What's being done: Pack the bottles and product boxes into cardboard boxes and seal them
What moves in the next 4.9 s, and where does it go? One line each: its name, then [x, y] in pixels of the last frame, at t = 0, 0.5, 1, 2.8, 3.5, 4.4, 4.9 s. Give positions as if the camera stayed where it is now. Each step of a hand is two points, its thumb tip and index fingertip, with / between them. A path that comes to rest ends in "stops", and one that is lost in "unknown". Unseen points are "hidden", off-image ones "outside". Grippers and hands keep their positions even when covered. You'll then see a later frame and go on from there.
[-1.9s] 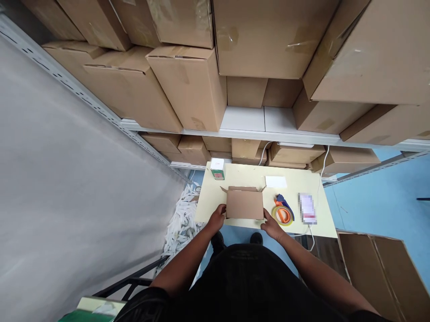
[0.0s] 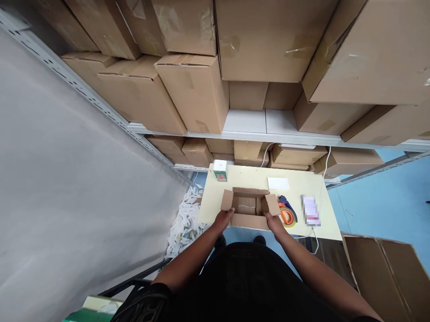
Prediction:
small brown cardboard box: [249, 207] [244, 209] [248, 209] outside outside outside outside
left hand: [235, 208]/[234, 206] [218, 209]/[222, 209] [218, 217]/[221, 217] outside unknown

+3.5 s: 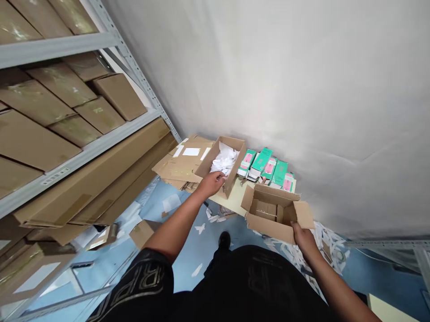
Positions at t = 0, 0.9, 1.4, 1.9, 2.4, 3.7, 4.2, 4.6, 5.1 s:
small brown cardboard box: [274, 213] [249, 205] [243, 199] [245, 203] [251, 203] hidden outside stops
crumpled white paper wad: hidden [220, 163] [224, 169] [236, 191] [247, 203] hidden outside stops
left hand: [224, 179]/[225, 177] [211, 163]/[214, 159] [211, 169]/[215, 163] [226, 190]/[230, 181] [229, 179]/[233, 177] outside outside outside outside
right hand: [292, 221]/[289, 226] [262, 217]/[260, 227] [255, 208]/[256, 218] [255, 206]/[256, 216] [266, 216]/[263, 223] unknown

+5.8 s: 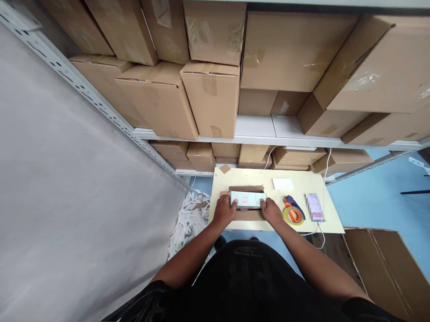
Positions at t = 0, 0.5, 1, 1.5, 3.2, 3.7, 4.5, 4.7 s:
small brown cardboard box: [247, 207] [249, 208] [251, 209] [249, 205] outside outside outside outside
green and white product box: [248, 200] [251, 200] [253, 200] [248, 200] outside outside outside outside
left hand: [235, 201]/[232, 200] [232, 209]/[234, 201] stops
right hand: [263, 200]/[264, 205] [266, 200]/[268, 204] [267, 200]/[268, 206] [264, 206]/[267, 210] outside outside outside outside

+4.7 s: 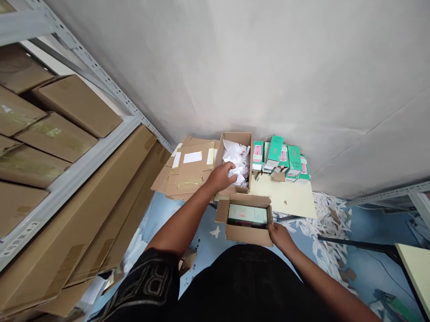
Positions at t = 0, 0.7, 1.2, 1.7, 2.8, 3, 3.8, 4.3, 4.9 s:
small brown cardboard box: [247, 219] [257, 249] [357, 304] outside outside outside outside outside outside
green and white product box: [248, 215] [255, 242] [357, 289] outside outside outside hidden hidden hidden
crumpled white paper wad: [236, 175] [262, 246] [371, 304] outside outside outside outside hidden hidden
left hand: [235, 179]/[236, 171] [231, 239]/[229, 223] [336, 285]/[327, 260] outside outside outside outside outside outside
right hand: [269, 225]/[268, 233] [283, 265]/[278, 273] outside outside outside outside outside outside outside

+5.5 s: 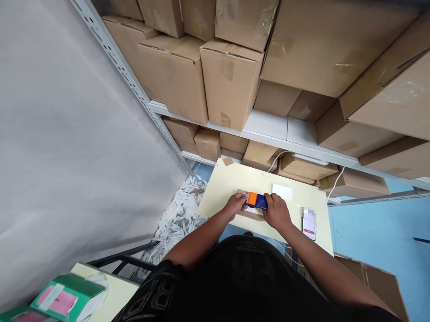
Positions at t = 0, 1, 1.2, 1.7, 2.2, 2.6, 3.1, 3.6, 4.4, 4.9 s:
small brown cardboard box: [251, 211] [251, 211] [251, 211] [244, 206] [252, 207] [256, 204] [258, 204] [254, 203] [251, 199] [255, 194]
blue and orange tape dispenser: [258, 202] [261, 202] [257, 203] [254, 204] [256, 203] [295, 214] [279, 215] [278, 219] [283, 213] [276, 214]
left hand: [249, 194]/[249, 199] [225, 191]/[227, 192] [226, 195]/[228, 197] [234, 203]/[236, 191] [245, 214]/[245, 192] [245, 213]/[244, 192] [246, 214]/[244, 191] [238, 213]/[232, 191] [236, 200]/[234, 198] [245, 203]/[246, 203]
right hand: [266, 208]/[264, 196] [267, 208]/[264, 195] [266, 210]/[262, 196] [263, 209]/[259, 195] [266, 205]/[260, 194] [305, 219]/[295, 204] [282, 218]/[277, 204] [282, 222]/[282, 221] [265, 203]/[263, 202] [279, 218]/[282, 218]

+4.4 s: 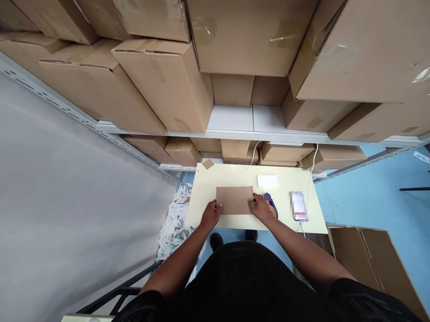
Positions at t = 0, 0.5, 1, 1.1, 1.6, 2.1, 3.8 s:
blue and orange tape dispenser: [271, 205] [266, 206] [268, 207] [270, 207] [272, 217] [256, 229] [254, 207]
left hand: [221, 204]/[220, 202] [229, 207]/[230, 206] [261, 195]/[258, 201] [262, 197]/[259, 202] [264, 196]/[263, 197] [252, 199]/[254, 195] [233, 222]/[236, 202]
right hand: [251, 200]/[250, 198] [270, 209]/[273, 208] [274, 216]/[274, 200] [276, 218]/[275, 202] [272, 222]/[272, 216] [256, 234]/[255, 228] [255, 211]/[253, 206]

